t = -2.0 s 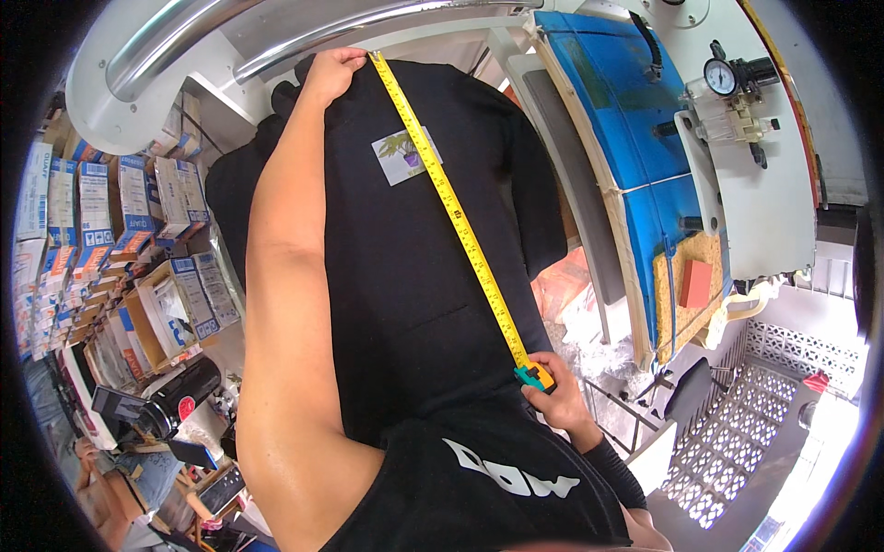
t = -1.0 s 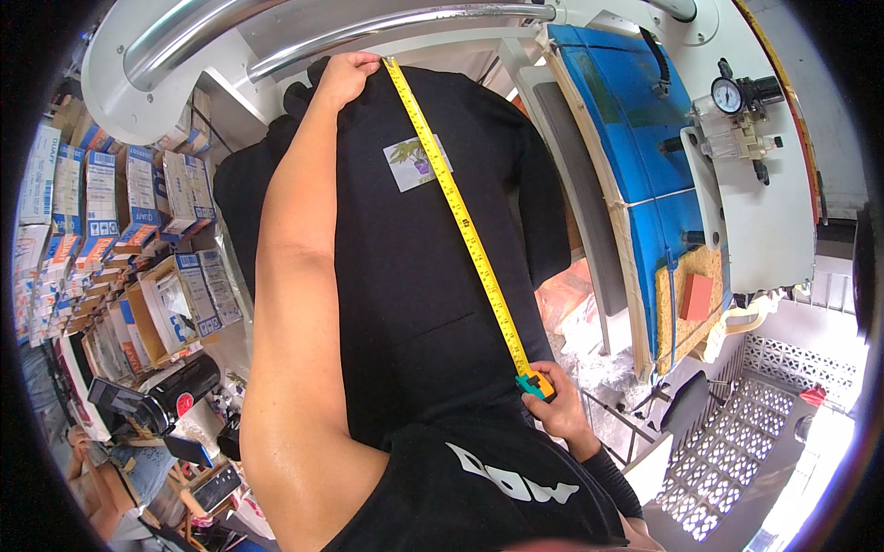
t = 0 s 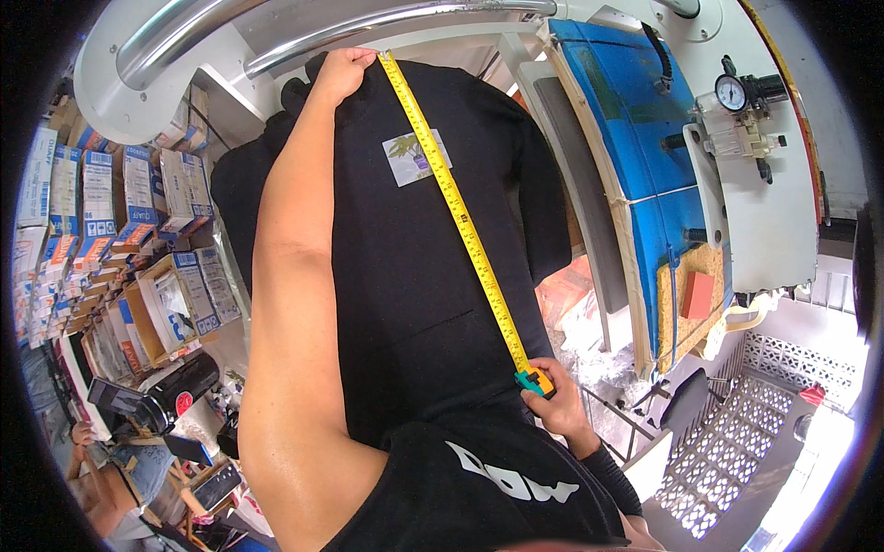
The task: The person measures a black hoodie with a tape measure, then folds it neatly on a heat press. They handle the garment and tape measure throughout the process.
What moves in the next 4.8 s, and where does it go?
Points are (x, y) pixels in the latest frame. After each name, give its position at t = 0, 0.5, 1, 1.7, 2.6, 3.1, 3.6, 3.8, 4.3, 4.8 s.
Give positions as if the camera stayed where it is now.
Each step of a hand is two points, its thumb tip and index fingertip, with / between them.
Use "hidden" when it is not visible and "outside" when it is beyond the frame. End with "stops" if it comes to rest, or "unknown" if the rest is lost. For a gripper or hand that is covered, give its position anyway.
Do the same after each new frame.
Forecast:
yellow and teal tape measure: (535, 381) (535, 380) (532, 380) (532, 375) (530, 376) (531, 375) (531, 376) (531, 375) (537, 373) (559, 396)
left hand: (372, 55)/(374, 55) (372, 57)/(373, 56) (372, 55)/(370, 50) (409, 171)/(408, 161) (408, 166)/(405, 155) (407, 167)/(404, 157) (408, 166)/(405, 156) (408, 166)/(404, 155) (407, 162)/(404, 149) (401, 150)/(402, 137)
right hand: (522, 394)/(531, 365) (522, 393)/(530, 365) (521, 392)/(530, 363) (519, 387)/(530, 359) (518, 387)/(529, 360) (519, 386)/(530, 360) (518, 387)/(529, 359) (519, 386)/(529, 359) (525, 388)/(538, 355) (542, 408)/(581, 367)

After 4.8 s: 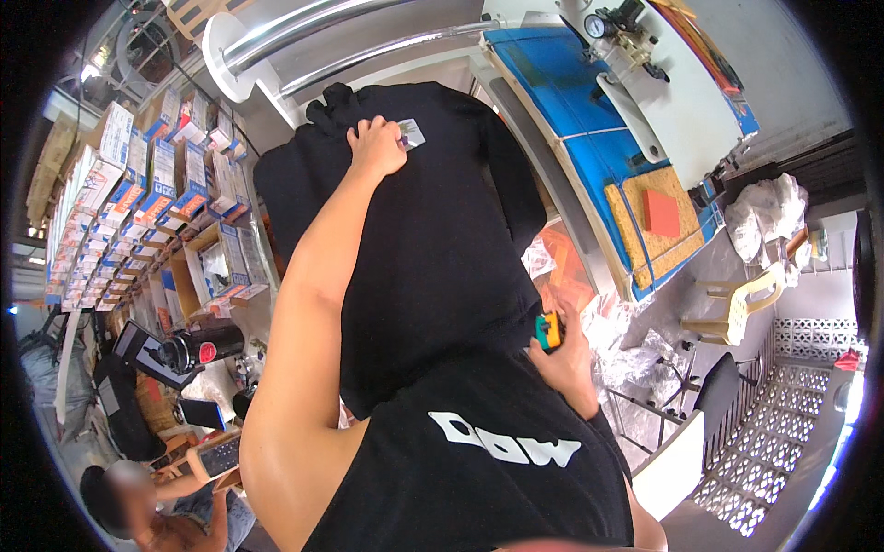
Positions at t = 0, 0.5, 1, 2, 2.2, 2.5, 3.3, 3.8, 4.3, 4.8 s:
yellow and teal tape measure: (548, 330) (457, 321) stops
left hand: (396, 146)/(396, 137) (361, 221)/(356, 211) (362, 230)/(357, 216) (362, 231)/(356, 216) (362, 230)/(357, 216) (363, 230)/(357, 215) (348, 152)/(342, 136) (346, 141)/(347, 129) (383, 163)/(378, 152) (384, 164)/(380, 153)
right hand: (533, 342)/(563, 296) (461, 331)/(453, 293) (480, 137)/(452, 154) (481, 132)/(478, 142) (484, 138)/(488, 139) (445, 172)/(446, 159) (440, 181)/(441, 166) stops

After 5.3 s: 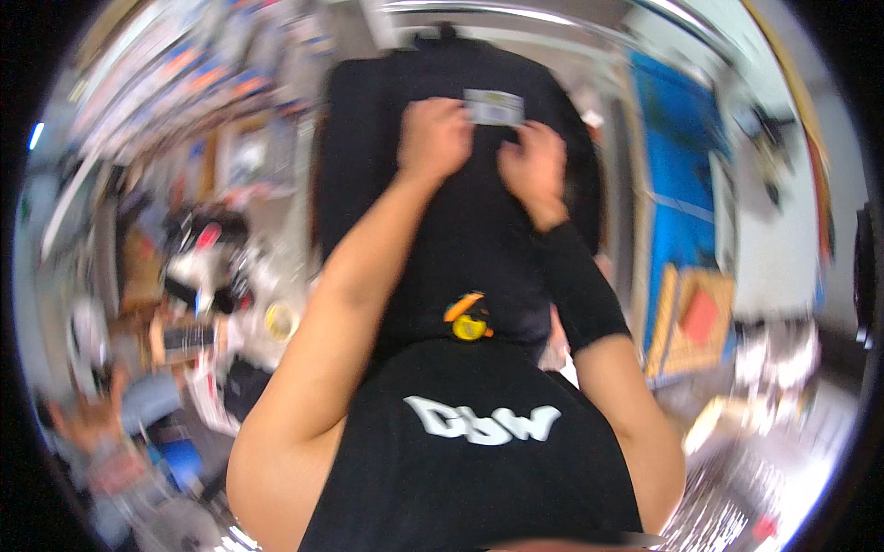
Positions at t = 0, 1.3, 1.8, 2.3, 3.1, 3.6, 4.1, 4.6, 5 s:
yellow and teal tape measure: (468, 319) (468, 319) (468, 319) (481, 311) (460, 337) (418, 364) (367, 299) (362, 298) (359, 297)
left hand: (466, 123)/(466, 115) (218, 287)/(215, 282) (213, 295)/(210, 290) (224, 301)/(221, 297) (442, 347)/(433, 321) (420, 346)/(428, 316) (384, 296)/(367, 272) (366, 289)/(362, 266) (362, 287)/(357, 264)
right hand: (511, 145)/(518, 128) (468, 263)/(468, 254) (452, 273)/(454, 265) (494, 287)/(499, 277) (456, 337)/(476, 286) (424, 387)/(428, 338) (561, 398)/(565, 394) outside outside

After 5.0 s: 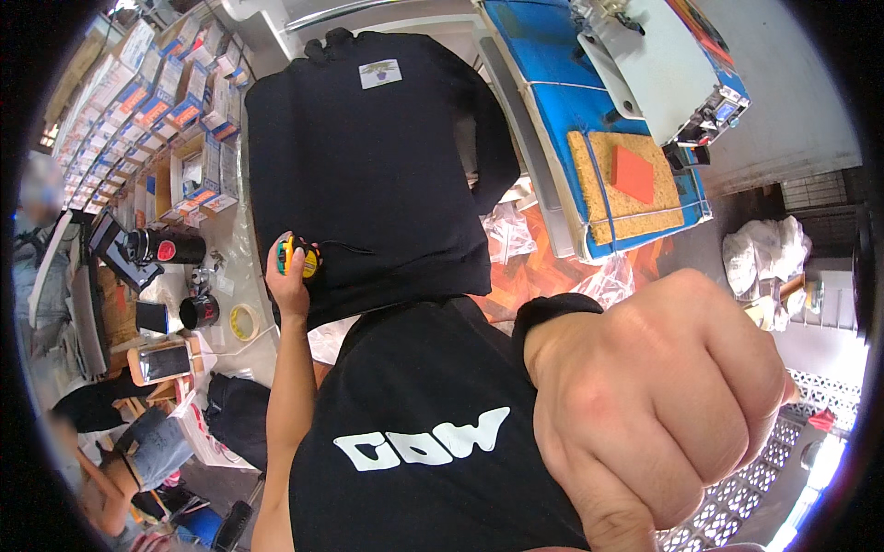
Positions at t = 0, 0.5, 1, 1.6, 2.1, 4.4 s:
yellow and teal tape measure: (297, 258) (299, 255) (297, 253) (296, 253) (350, 259) (272, 110)
left hand: (298, 249)/(292, 233) (305, 245)/(299, 233) (321, 246)/(303, 230) (314, 247)/(296, 234) (367, 270)/(353, 235) (280, 100)/(281, 103)
right hand: (790, 405)/(727, 448) (625, 531)/(644, 502) (245, 453)/(226, 446) (283, 541)/(276, 541) (360, 239)/(360, 239) (470, 80)/(458, 82)

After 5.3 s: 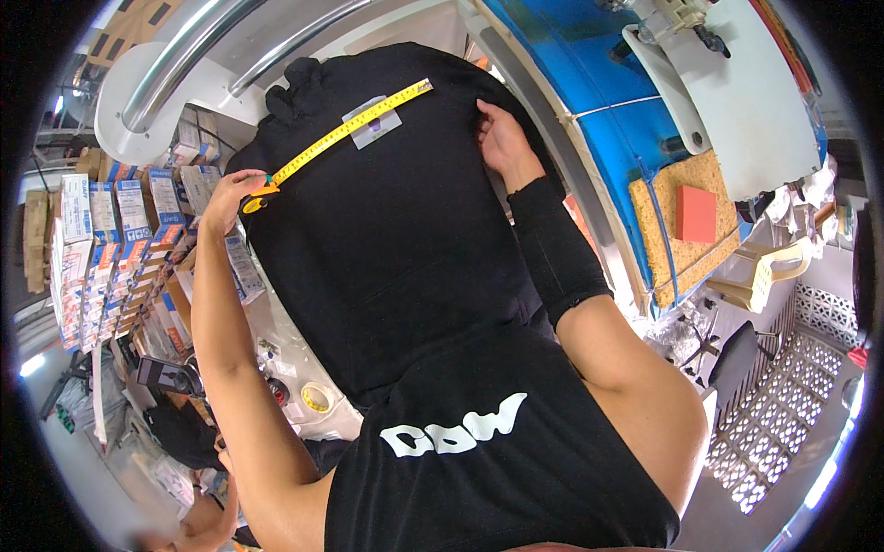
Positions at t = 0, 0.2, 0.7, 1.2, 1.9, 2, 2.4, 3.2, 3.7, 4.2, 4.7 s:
yellow and teal tape measure: (261, 196) (261, 196) (262, 195) (262, 196) (258, 196) (258, 196) (282, 195) (260, 207) (261, 222) (236, 222) (242, 219)
left hand: (264, 179)/(266, 176) (264, 179)/(267, 176) (265, 179)/(268, 176) (265, 179)/(268, 177) (262, 179)/(267, 177) (260, 178)/(267, 177) (284, 184)/(286, 176) (265, 193)/(264, 187) (267, 209)/(268, 201) (235, 209)/(241, 203) (244, 208)/(249, 201)
right hand: (474, 102)/(466, 104) (472, 123)/(481, 115) (416, 162)/(417, 145) (378, 162)/(384, 131) (390, 159)/(395, 155) (391, 159)/(395, 155) (384, 144)/(387, 156) (413, 91)/(404, 102) (409, 103)/(401, 110) (403, 122)/(406, 129) (391, 93)/(385, 106)

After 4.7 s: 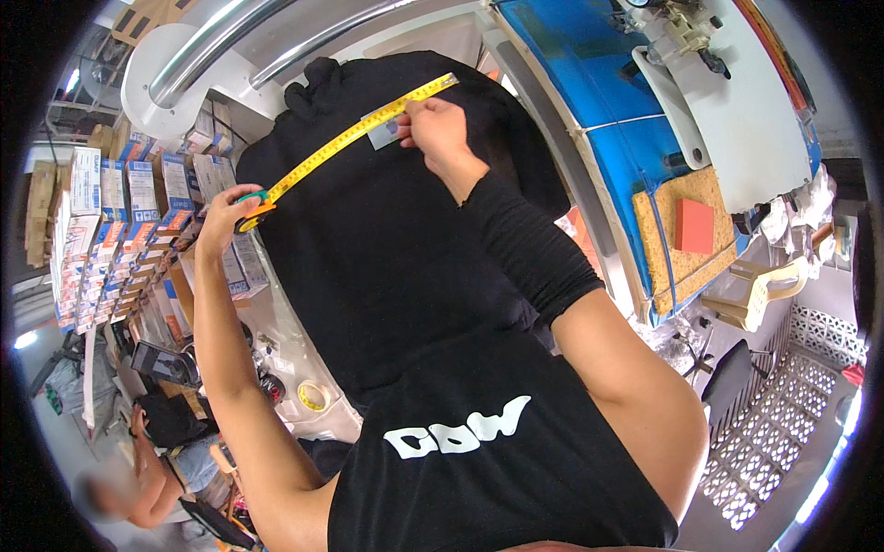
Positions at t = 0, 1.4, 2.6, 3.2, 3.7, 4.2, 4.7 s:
yellow and teal tape measure: (254, 210) (266, 196) stops
left hand: (256, 199)/(260, 194) (268, 184)/(271, 180) stops
right hand: (410, 98)/(403, 110) (408, 158)/(407, 158) (408, 162)/(408, 158) stops

